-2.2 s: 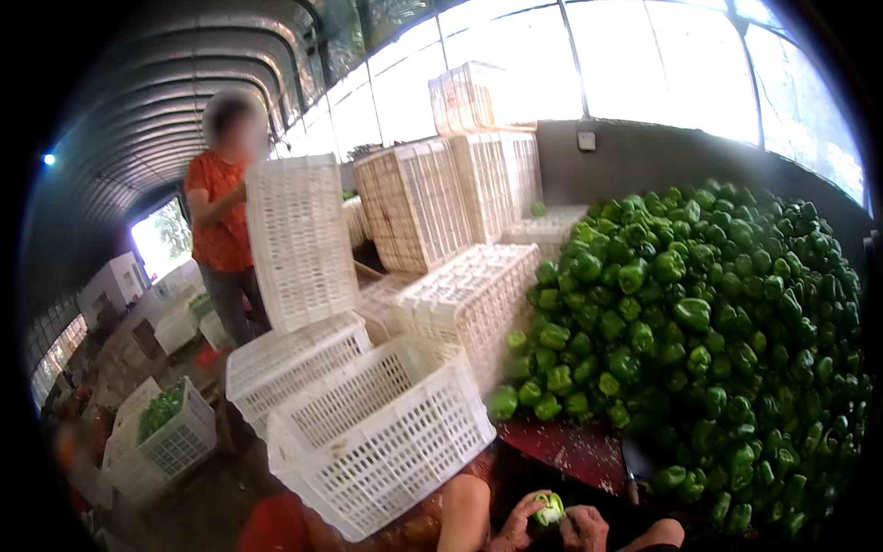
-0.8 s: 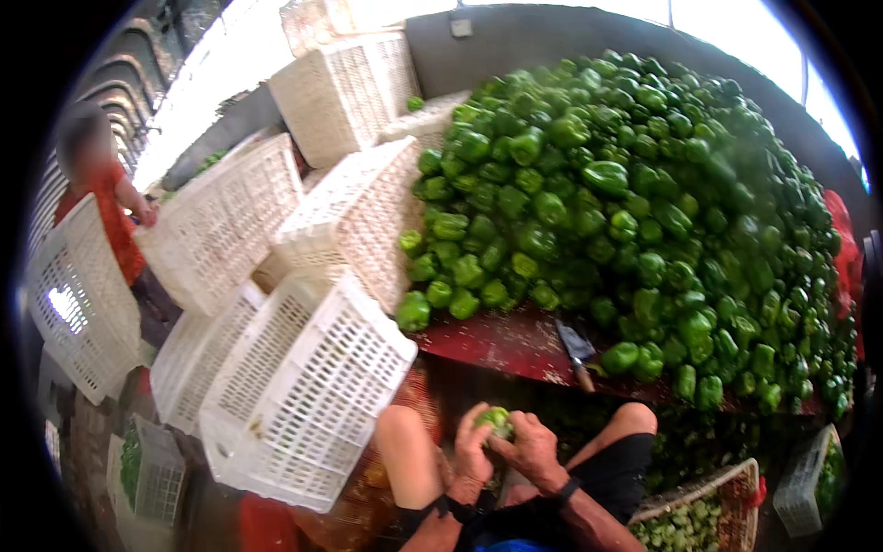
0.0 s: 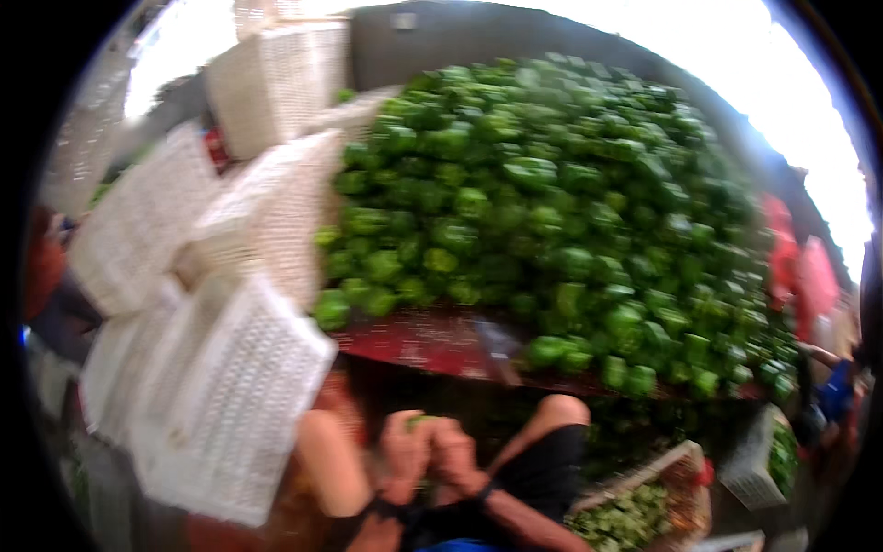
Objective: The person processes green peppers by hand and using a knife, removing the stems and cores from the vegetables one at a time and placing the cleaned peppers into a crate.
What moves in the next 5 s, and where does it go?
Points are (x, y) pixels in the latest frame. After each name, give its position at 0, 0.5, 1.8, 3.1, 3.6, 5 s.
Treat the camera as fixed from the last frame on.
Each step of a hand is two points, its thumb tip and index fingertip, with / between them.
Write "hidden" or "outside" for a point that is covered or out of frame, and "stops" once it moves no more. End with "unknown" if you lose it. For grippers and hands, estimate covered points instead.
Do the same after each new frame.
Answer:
green pepper half: (418, 422) (420, 436) (432, 431) hidden (194, 453) (194, 453)
left hand: (424, 423)/(418, 414) (416, 429)/(414, 416) (410, 410)/(434, 403) (151, 458)/(133, 449) (216, 531)/(179, 507) (167, 520)/(166, 514)
right hand: (428, 444)/(429, 429) (443, 425)/(445, 420) (429, 451)/(431, 418) (554, 351)/(551, 353) (389, 364)/(390, 363) (381, 373)/(378, 377)

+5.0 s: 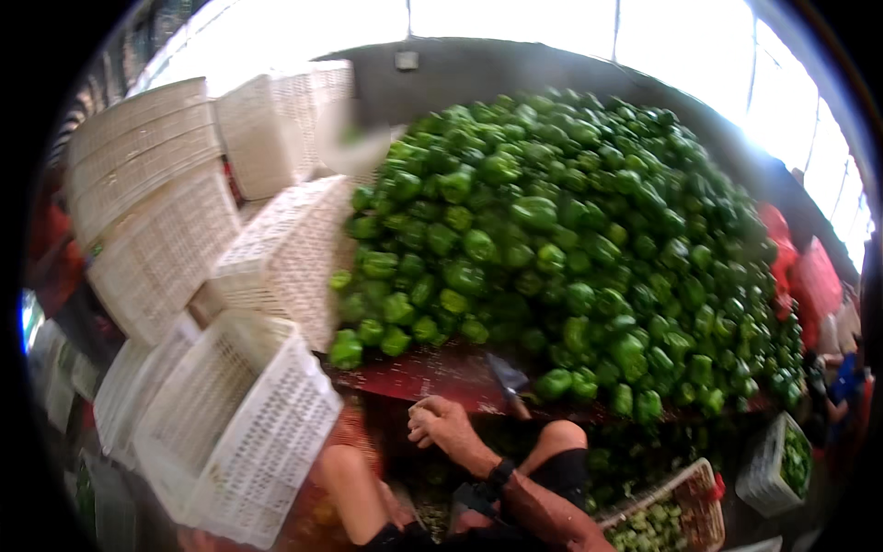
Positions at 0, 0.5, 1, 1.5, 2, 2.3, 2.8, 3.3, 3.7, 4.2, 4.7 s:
kitchen knife: (509, 384) (509, 384) (509, 384) (509, 384) (527, 389) (526, 382) (496, 397) (491, 388) (646, 373) (654, 423) (616, 414)
green bell pepper: (553, 384) (568, 392) (542, 374) (485, 386) (472, 399) (474, 399) (475, 395) (478, 391) (540, 383) (596, 386) (546, 376)
green bell pepper: (585, 384) (585, 384) (585, 384) (585, 384) (585, 384) (585, 384) (585, 384) (585, 384) (585, 384) (520, 375) (450, 364)
left hand: (190, 537)/(189, 532) (430, 506)/(431, 496) (491, 431)/(487, 420) (486, 399)/(468, 384) (470, 399)/(459, 388) (470, 395)/(464, 391) (468, 396)/(459, 389) (466, 396)/(455, 388) (522, 374)/(511, 361) (584, 397)/(581, 365) (437, 379)/(429, 357)
right hand: (418, 410)/(414, 414) (571, 396)/(571, 383) (532, 389)/(539, 388) (485, 406)/(495, 389) (532, 416)/(540, 409) (542, 409)/(547, 410) (508, 434)/(515, 438) (490, 421)/(500, 422) (605, 424)/(613, 420) (613, 450)/(614, 449) (573, 437)/(574, 439)

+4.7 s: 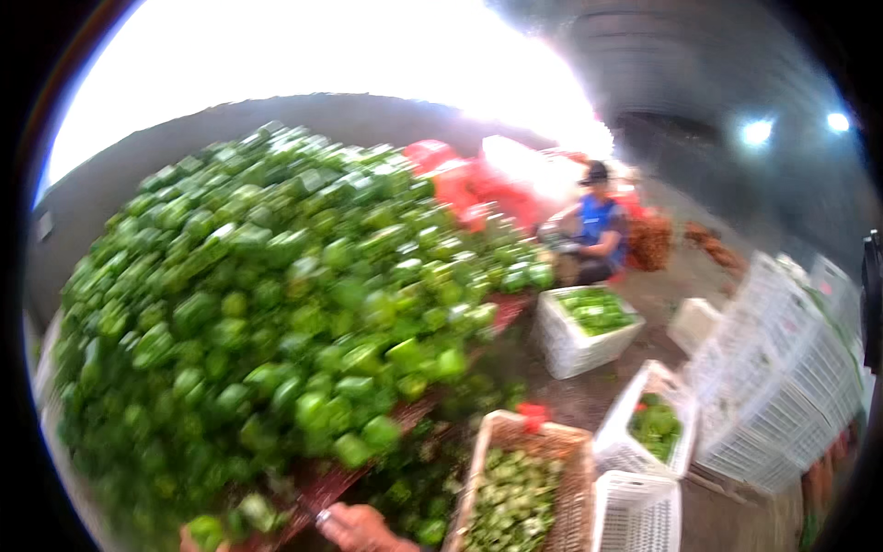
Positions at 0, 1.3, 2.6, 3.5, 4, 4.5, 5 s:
kitchen knife: (317, 513) (214, 542) hidden (194, 538) (225, 542) (239, 518) (227, 536)
green bell pepper: (207, 531) (245, 530) (213, 536) (231, 529) (233, 538) (243, 508) (243, 508)
green bell pepper: outside outside outside outside outside (162, 547) outside
left hand: outside/(190, 539) (257, 538)/(232, 531) (218, 542)/(210, 536) (245, 535)/(234, 528) (244, 537)/(239, 531) (170, 535)/(158, 529) (197, 551)/(180, 551)
right hand: (332, 528)/(337, 525) outside outside outside/(283, 546) (287, 545)/(296, 538) (316, 524)/(321, 519) (318, 549)/(315, 541)

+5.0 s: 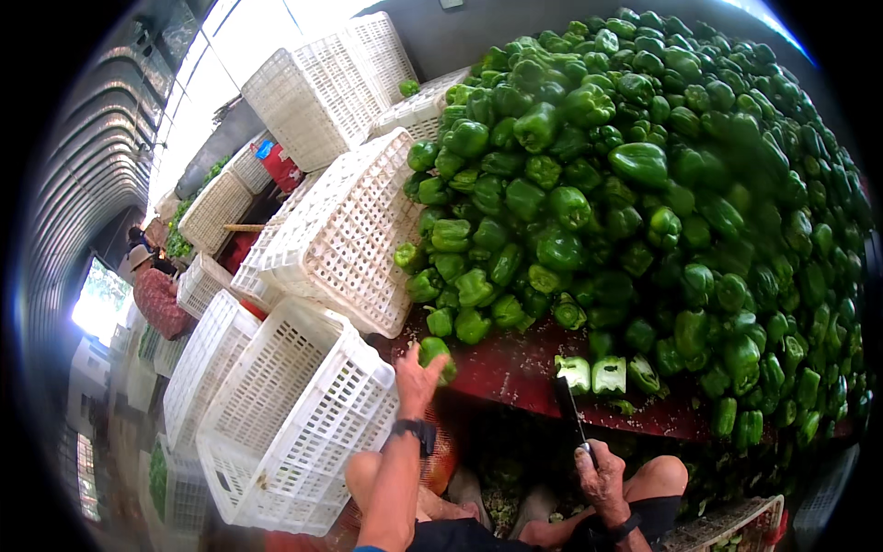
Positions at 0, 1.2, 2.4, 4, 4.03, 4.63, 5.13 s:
kitchen knife: (573, 414) (519, 388) (561, 395) (524, 392) (523, 391) (516, 369) (482, 367)
green bell pepper: (436, 359) (506, 376) (536, 372) stops
green bell pepper: (472, 326) (472, 326) (459, 326) (483, 379) (481, 379) (472, 371) (460, 366)
left hand: (448, 358)/(423, 344) (501, 387)/(491, 377) (462, 332)/(452, 313) (487, 379)/(476, 360) (487, 379)/(476, 360) (484, 378)/(474, 362) (471, 373)/(460, 356)
right hand: (580, 455)/(585, 446) (525, 420)/(535, 425) (569, 433)/(575, 437) (531, 428)/(538, 431) (530, 426)/(537, 429) (529, 402)/(540, 410) (489, 396)/(502, 403)

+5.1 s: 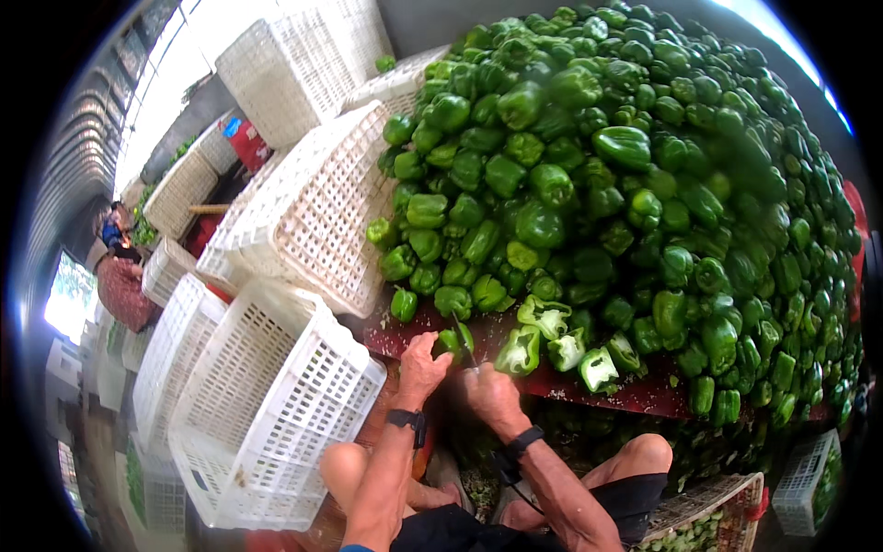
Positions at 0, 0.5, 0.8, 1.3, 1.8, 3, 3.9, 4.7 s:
kitchen knife: (465, 345) (463, 361) (489, 361) (509, 360) (467, 400) (471, 353) (450, 356) (656, 392)
green bell pepper: (454, 342) (463, 355) (444, 360) (483, 334) (483, 334) hidden hidden hidden
green bell pepper: (453, 302) (453, 302) (453, 302) (453, 302) (447, 299) (453, 352) (422, 342) (493, 392)
left hand: (453, 352)/(442, 334) (453, 356)/(438, 345) (445, 355)/(431, 342) (458, 317)/(439, 298) (445, 302)/(427, 282) (461, 370)/(445, 346) (405, 347)/(412, 332) (455, 375)/(488, 359)
right hand: (473, 375)/(486, 381) (459, 380)/(472, 389) (488, 390)/(504, 396) (508, 399)/(517, 403) (476, 427)/(490, 430) (475, 388)/(485, 389) (451, 378)/(466, 381) (655, 420)/(669, 419)

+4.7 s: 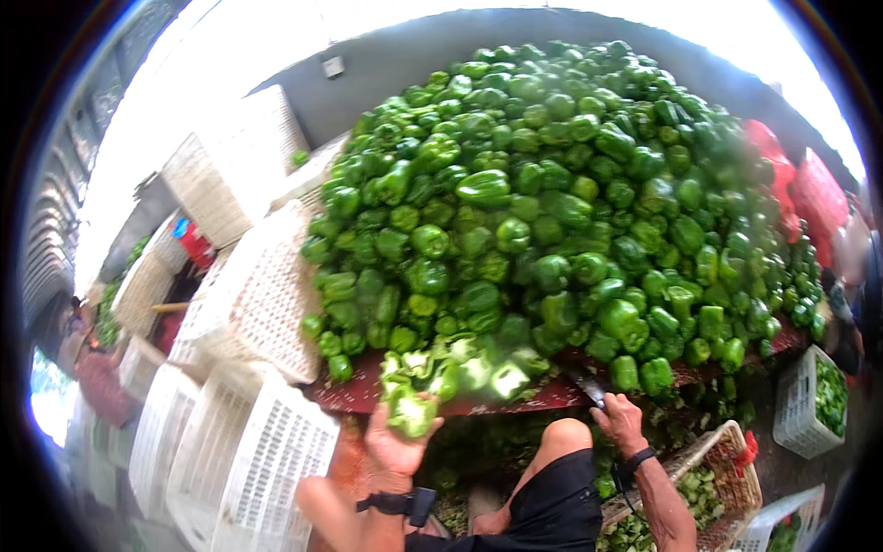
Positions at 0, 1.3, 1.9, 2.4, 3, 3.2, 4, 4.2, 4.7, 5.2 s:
green bell pepper: (410, 413) (464, 438) (451, 466) (440, 488) (449, 479) (440, 494) stops
left hand: (376, 404)/(402, 388) (456, 438)/(463, 428) (458, 440)/(464, 430) (454, 457)/(460, 450) (440, 458)/(446, 455) (449, 462)/(453, 463) (442, 469)/(448, 472) (440, 464)/(444, 471) (437, 472)/(443, 477) (434, 463)/(451, 470)
right hand: (591, 410)/(605, 405) (462, 454)/(469, 454) (452, 472)/(456, 461) (450, 492)/(441, 470) (443, 497)/(446, 482) (442, 482)/(449, 487) (449, 495)/(446, 483) (448, 496)/(444, 483) (448, 494)/(448, 487) (453, 488)/(445, 476)

